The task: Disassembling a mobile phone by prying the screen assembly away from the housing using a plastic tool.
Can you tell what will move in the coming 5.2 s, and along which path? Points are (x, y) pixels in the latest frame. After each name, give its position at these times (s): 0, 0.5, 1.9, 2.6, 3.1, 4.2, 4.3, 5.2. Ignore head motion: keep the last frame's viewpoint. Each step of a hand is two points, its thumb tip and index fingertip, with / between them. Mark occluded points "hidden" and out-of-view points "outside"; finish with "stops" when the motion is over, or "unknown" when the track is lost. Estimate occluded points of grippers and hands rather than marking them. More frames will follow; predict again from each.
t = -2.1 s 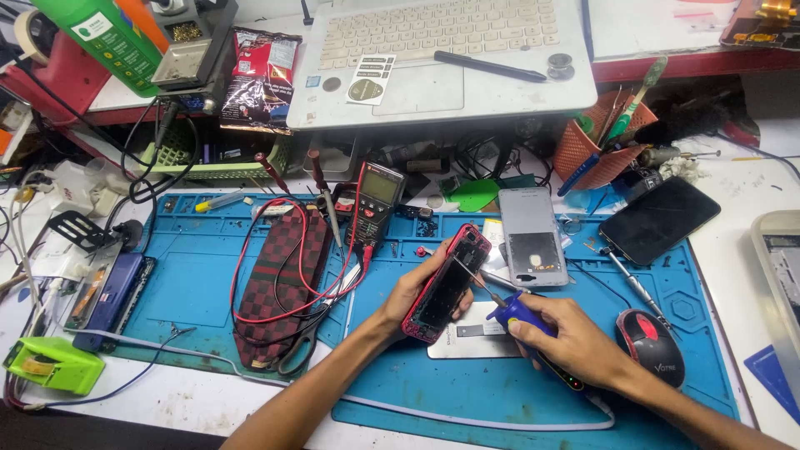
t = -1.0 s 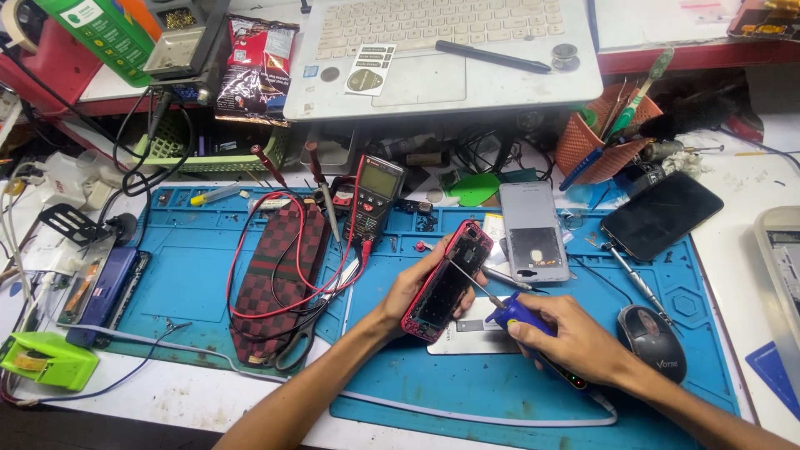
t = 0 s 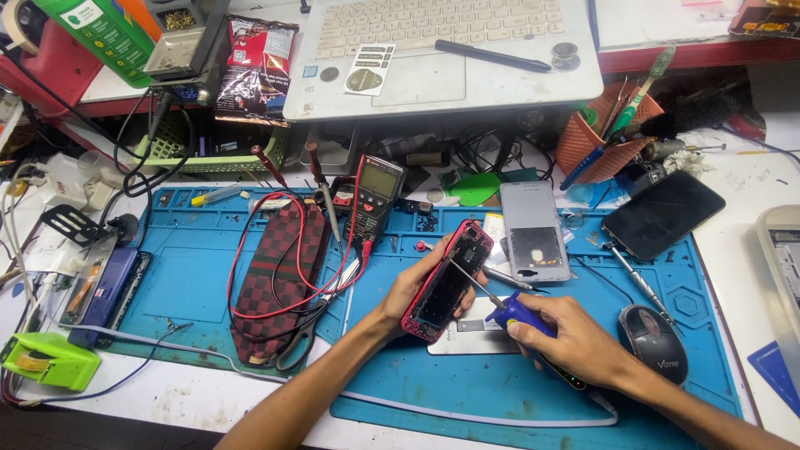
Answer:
left hand: (443, 242)/(481, 257) (443, 244)/(478, 243) (443, 243)/(483, 269) (443, 243)/(472, 231) (442, 243)/(470, 234) (441, 242)/(473, 238) stops
right hand: (504, 325)/(514, 341) (503, 327)/(512, 342) (506, 329)/(513, 344) (508, 325)/(514, 342) (503, 334)/(510, 348) (504, 348)/(498, 334) (504, 348)/(498, 328) (506, 346)/(498, 320)

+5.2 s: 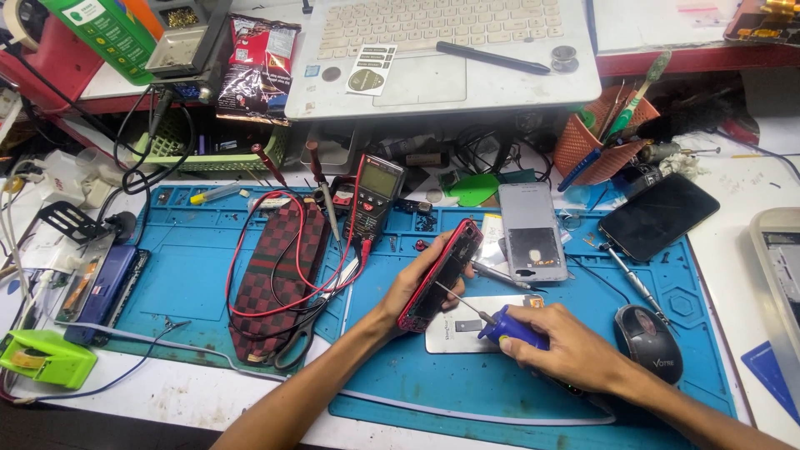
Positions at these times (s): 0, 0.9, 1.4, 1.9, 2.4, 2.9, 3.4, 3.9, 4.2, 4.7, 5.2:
left hand: (441, 241)/(472, 240) (437, 238)/(471, 248) (440, 239)/(465, 243) (438, 238)/(471, 254) (439, 237)/(472, 260) (439, 237)/(472, 263) (440, 236)/(474, 259) (439, 236)/(474, 263) (440, 236)/(473, 256) (440, 237)/(473, 273) (440, 236)/(474, 276)
right hand: (504, 345)/(496, 319) (500, 348)/(495, 324) (501, 346)/(495, 322) (497, 345)/(494, 338) (501, 349)/(496, 321) (500, 348)/(498, 317) (500, 347)/(495, 323) (500, 344)/(496, 318) (501, 343)/(498, 314) (499, 350)/(492, 322) (500, 351)/(494, 323)

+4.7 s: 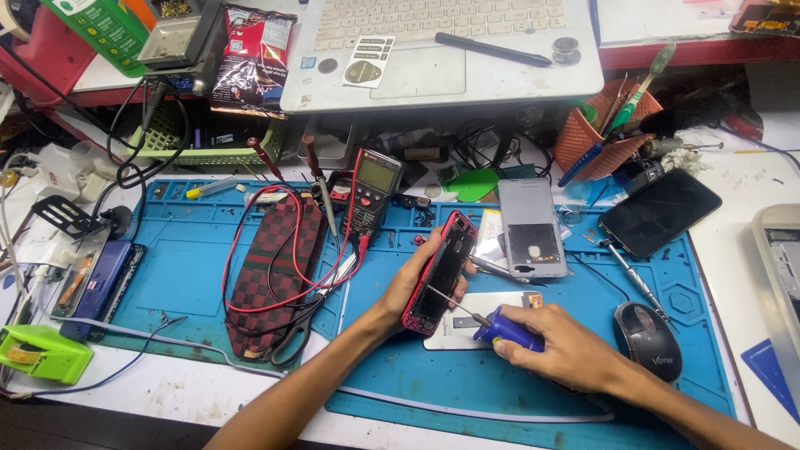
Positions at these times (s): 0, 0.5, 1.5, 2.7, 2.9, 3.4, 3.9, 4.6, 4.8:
left hand: (438, 233)/(472, 270) (438, 232)/(472, 273) (433, 231)/(478, 258) stops
right hand: (498, 347)/(491, 319) (498, 349)/(492, 320) (493, 332)/(497, 342) (496, 338)/(493, 323) (499, 340)/(495, 315) (500, 341)/(499, 310) (499, 341)/(495, 316) (498, 341)/(493, 324) (499, 341)/(494, 316)

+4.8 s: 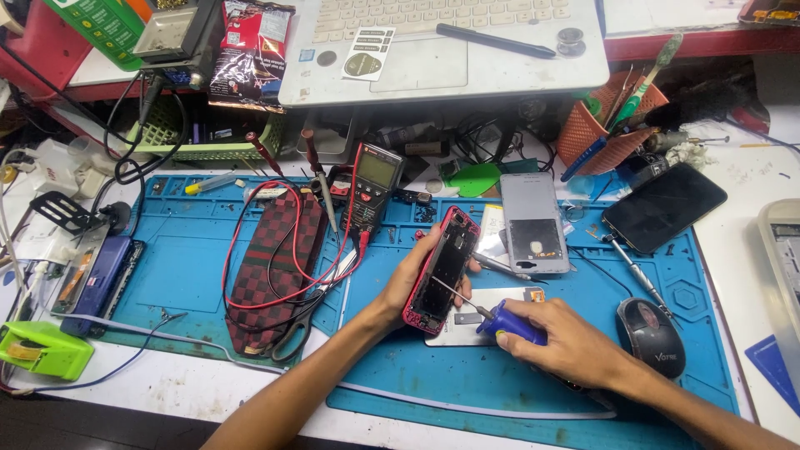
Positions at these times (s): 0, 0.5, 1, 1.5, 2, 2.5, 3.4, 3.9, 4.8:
right hand: (501, 337)/(495, 312) (500, 338)/(496, 311) (498, 332)/(498, 335) (495, 331)/(497, 337) (494, 331)/(501, 340) (494, 331)/(501, 341) (501, 333)/(495, 317) (493, 331)/(500, 340) (500, 342)/(498, 310)

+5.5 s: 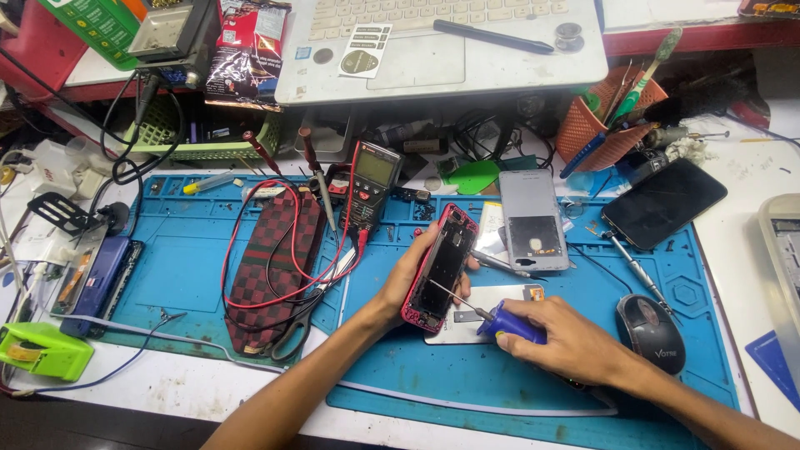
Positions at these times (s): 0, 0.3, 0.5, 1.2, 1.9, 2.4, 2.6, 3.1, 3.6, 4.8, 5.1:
red phone housing: (439, 267) (438, 268) (439, 268) (440, 258) (449, 249) stops
left hand: (435, 224)/(477, 269) (435, 225)/(475, 252) (433, 227)/(472, 245) (421, 222)/(477, 250) (433, 228)/(479, 236) (437, 227)/(469, 214) stops

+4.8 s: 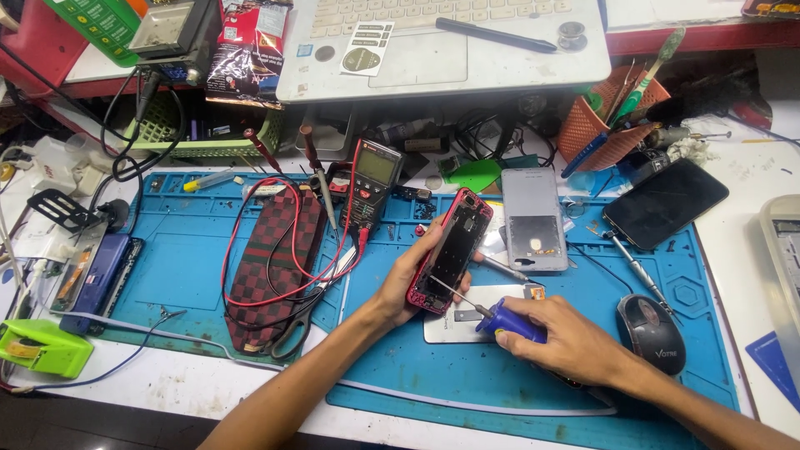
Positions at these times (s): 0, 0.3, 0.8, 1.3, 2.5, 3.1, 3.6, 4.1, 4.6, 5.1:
right hand: (500, 336)/(494, 315) (501, 336)/(496, 308) (499, 334)/(494, 316) (500, 336)/(494, 321) (500, 333)/(495, 312) (500, 334)/(495, 311) (493, 328)/(495, 333) (501, 336)/(496, 310) stops

